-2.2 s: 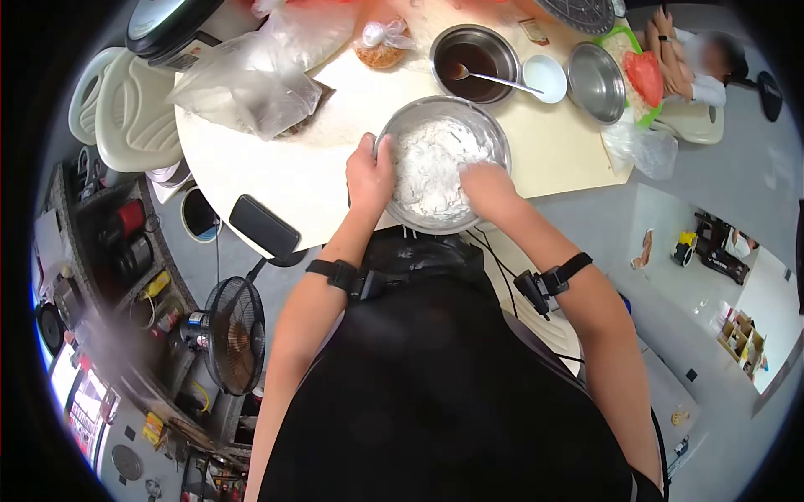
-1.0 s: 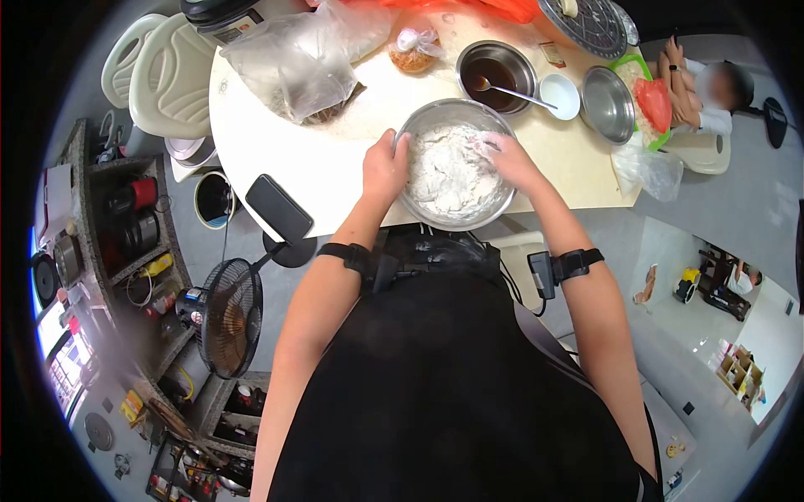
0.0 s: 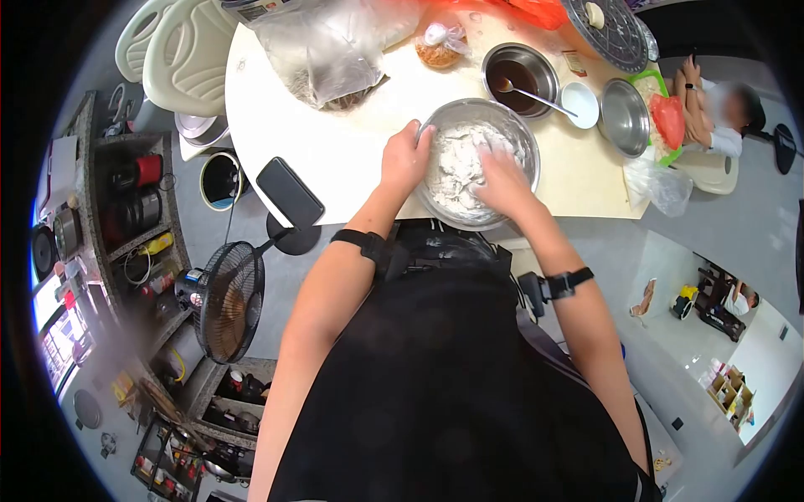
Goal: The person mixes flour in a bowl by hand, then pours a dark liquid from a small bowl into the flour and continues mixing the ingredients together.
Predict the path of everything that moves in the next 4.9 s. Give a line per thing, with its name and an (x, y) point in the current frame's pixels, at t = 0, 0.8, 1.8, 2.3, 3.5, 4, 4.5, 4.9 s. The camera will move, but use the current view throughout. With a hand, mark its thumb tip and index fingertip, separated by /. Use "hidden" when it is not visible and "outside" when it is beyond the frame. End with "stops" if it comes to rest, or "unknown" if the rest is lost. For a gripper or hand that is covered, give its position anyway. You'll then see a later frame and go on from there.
large steel mixing bowl of flour: (476, 163) (476, 170) (478, 171) (478, 171) (474, 185) stops
small steel bowl of dark liquid: (519, 80) (519, 80) (519, 80) (520, 78) (505, 103) (499, 120) (489, 122) (486, 125)
long metal spoon: (535, 98) (535, 98) (535, 98) (537, 96) (520, 128) (519, 145) (513, 151) (512, 153)
left hand: (432, 129)/(420, 136) (434, 131)/(420, 142) (491, 71)/(473, 74) (492, 66)/(490, 62) (455, 116)/(461, 100) (451, 132)/(453, 123) (441, 134)/(443, 128) (437, 137)/(437, 135)
right hand: (477, 183)/(479, 145) (467, 200)/(475, 195) (472, 198)/(482, 177) (491, 189)/(495, 176) (536, 130)/(522, 123) (551, 132)/(521, 120) stops

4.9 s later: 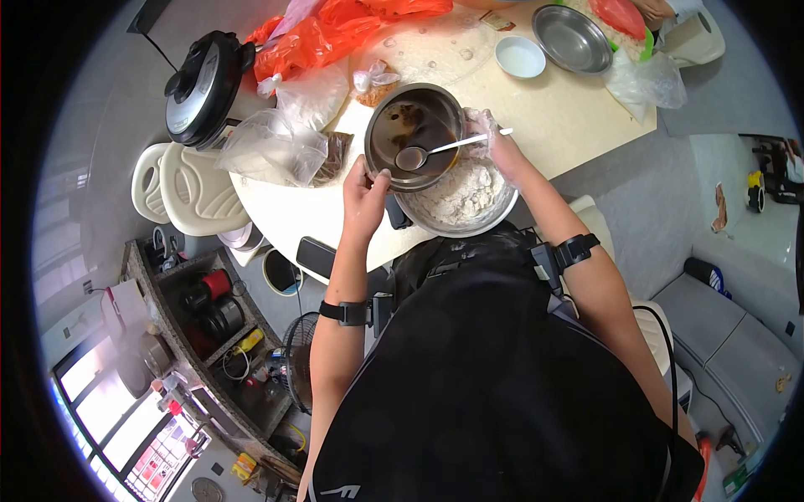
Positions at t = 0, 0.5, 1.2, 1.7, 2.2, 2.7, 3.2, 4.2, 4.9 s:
large steel mixing bowl of flour: (457, 192) (459, 192) (460, 190) (455, 172) (455, 172) (451, 170) (451, 165) stops
small steel bowl of dark liquid: (415, 137) (414, 142) (406, 132) (427, 70) (442, 70) stops
long metal spoon: (451, 146) (454, 148) (458, 144) (451, 86) (462, 70) stops
left hand: (387, 169)/(387, 168) (388, 176)/(379, 184) (380, 165)/(378, 152) (399, 97)/(398, 84) (419, 88)/(416, 87) (409, 148)/(397, 153) (400, 151)/(394, 158) stops
right hand: (485, 107)/(461, 112) (485, 110)/(459, 116) (491, 108)/(464, 110) (474, 126)/(474, 114) (442, 187)/(442, 137) (439, 186)/(424, 173) (470, 178)/(466, 170) (442, 160)/(448, 150) (479, 186)/(472, 184)

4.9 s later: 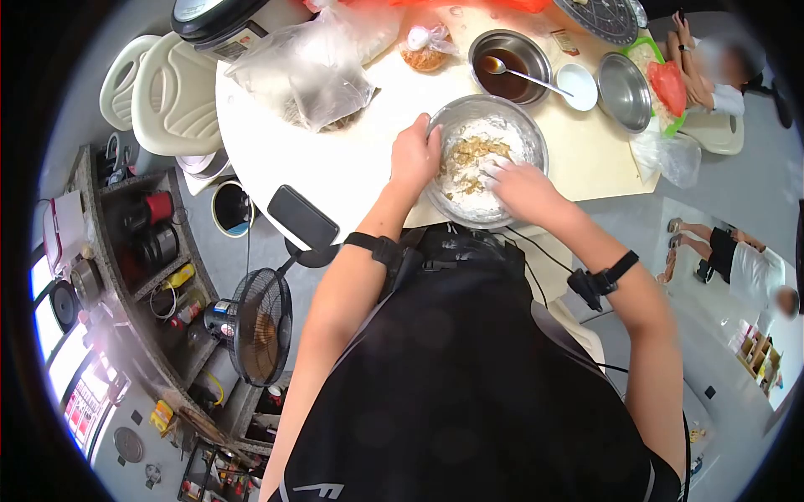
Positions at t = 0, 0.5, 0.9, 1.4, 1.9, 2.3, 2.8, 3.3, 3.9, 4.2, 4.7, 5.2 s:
right hand: (503, 195)/(496, 190) (482, 203)/(491, 191) (490, 177)/(486, 154) (483, 165)/(470, 134) (484, 191)/(475, 170) (481, 155)/(494, 147) (484, 151)/(490, 148) (466, 180)/(464, 149) (475, 204)/(494, 197) (471, 157)/(481, 161) (455, 136)/(469, 128) (471, 226)/(482, 198)

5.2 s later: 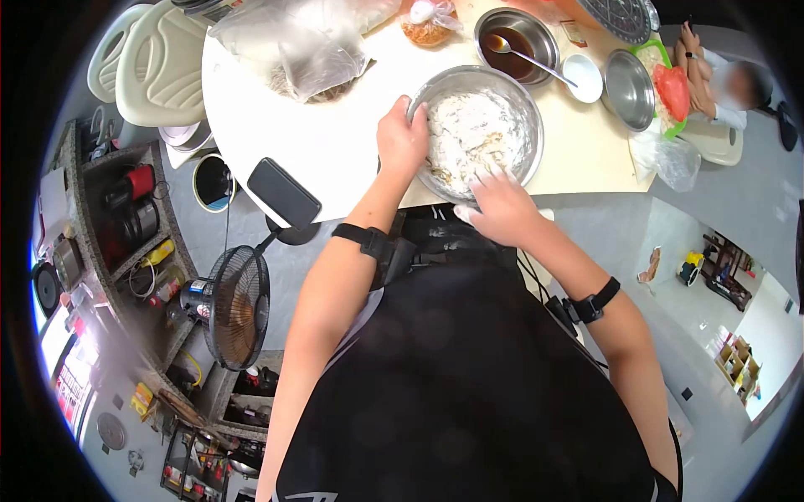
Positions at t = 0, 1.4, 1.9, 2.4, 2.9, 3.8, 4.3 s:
right hand: (462, 210)/(475, 181) (485, 140)/(478, 115) (484, 162)/(487, 144) (433, 147)/(436, 119) (470, 158)/(465, 121) (478, 179)/(474, 142) (478, 175)/(480, 155)

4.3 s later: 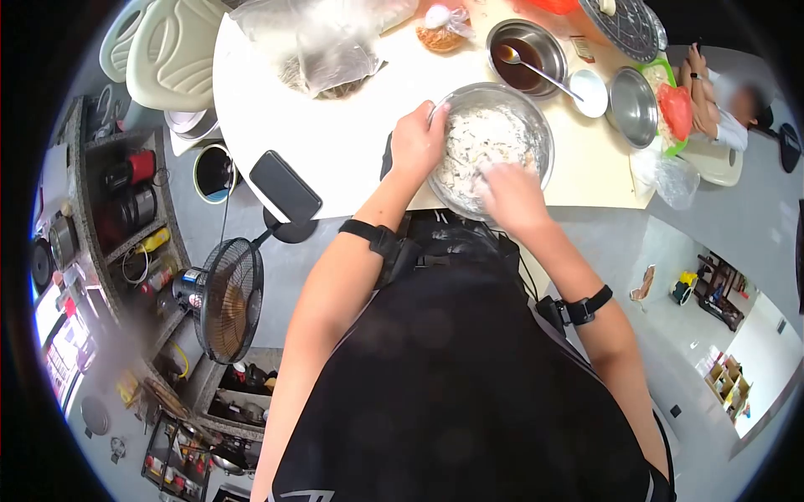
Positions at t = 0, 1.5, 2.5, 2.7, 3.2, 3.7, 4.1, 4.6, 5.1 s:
left hand: (447, 108)/(435, 121) (447, 106)/(434, 124) (448, 107)/(437, 124) (445, 116)/(434, 133) (445, 114)/(431, 137) (448, 113)/(435, 135) (448, 114)/(436, 136) (452, 110)/(439, 131) (457, 112)/(445, 133)
right hand: (481, 181)/(484, 161) (490, 182)/(495, 153) (492, 133)/(497, 119) (486, 132)/(502, 124) (470, 161)/(483, 158) (468, 171)/(483, 148) (464, 154)/(473, 136) (449, 142)/(459, 135) (475, 193)/(473, 179)

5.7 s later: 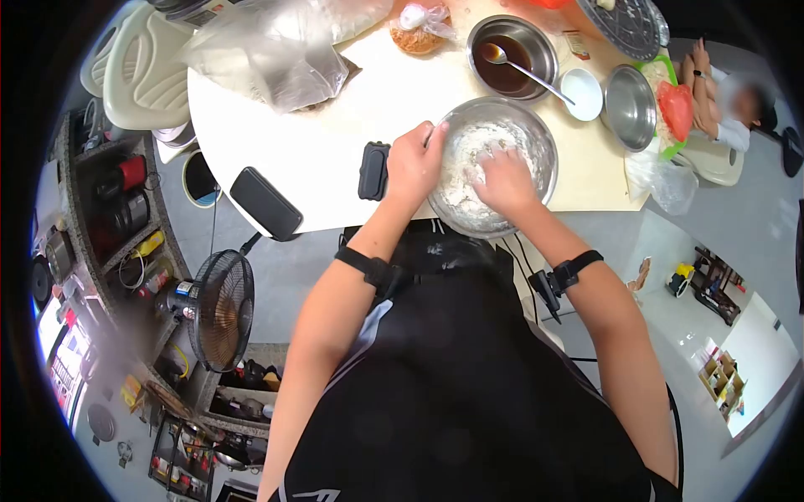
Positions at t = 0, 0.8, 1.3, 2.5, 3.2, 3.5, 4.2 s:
left hand: (445, 126)/(432, 148) (450, 127)/(439, 142) (461, 123)/(443, 140) (466, 117)/(445, 140) (433, 161)/(415, 163) (439, 130)/(418, 143) (434, 138)/(419, 158)
right hand: (477, 177)/(480, 158) (485, 188)/(493, 171) (487, 159)/(502, 160) (459, 186)/(468, 165) (469, 170)/(475, 141) (461, 186)/(478, 151) (462, 149)/(478, 147)

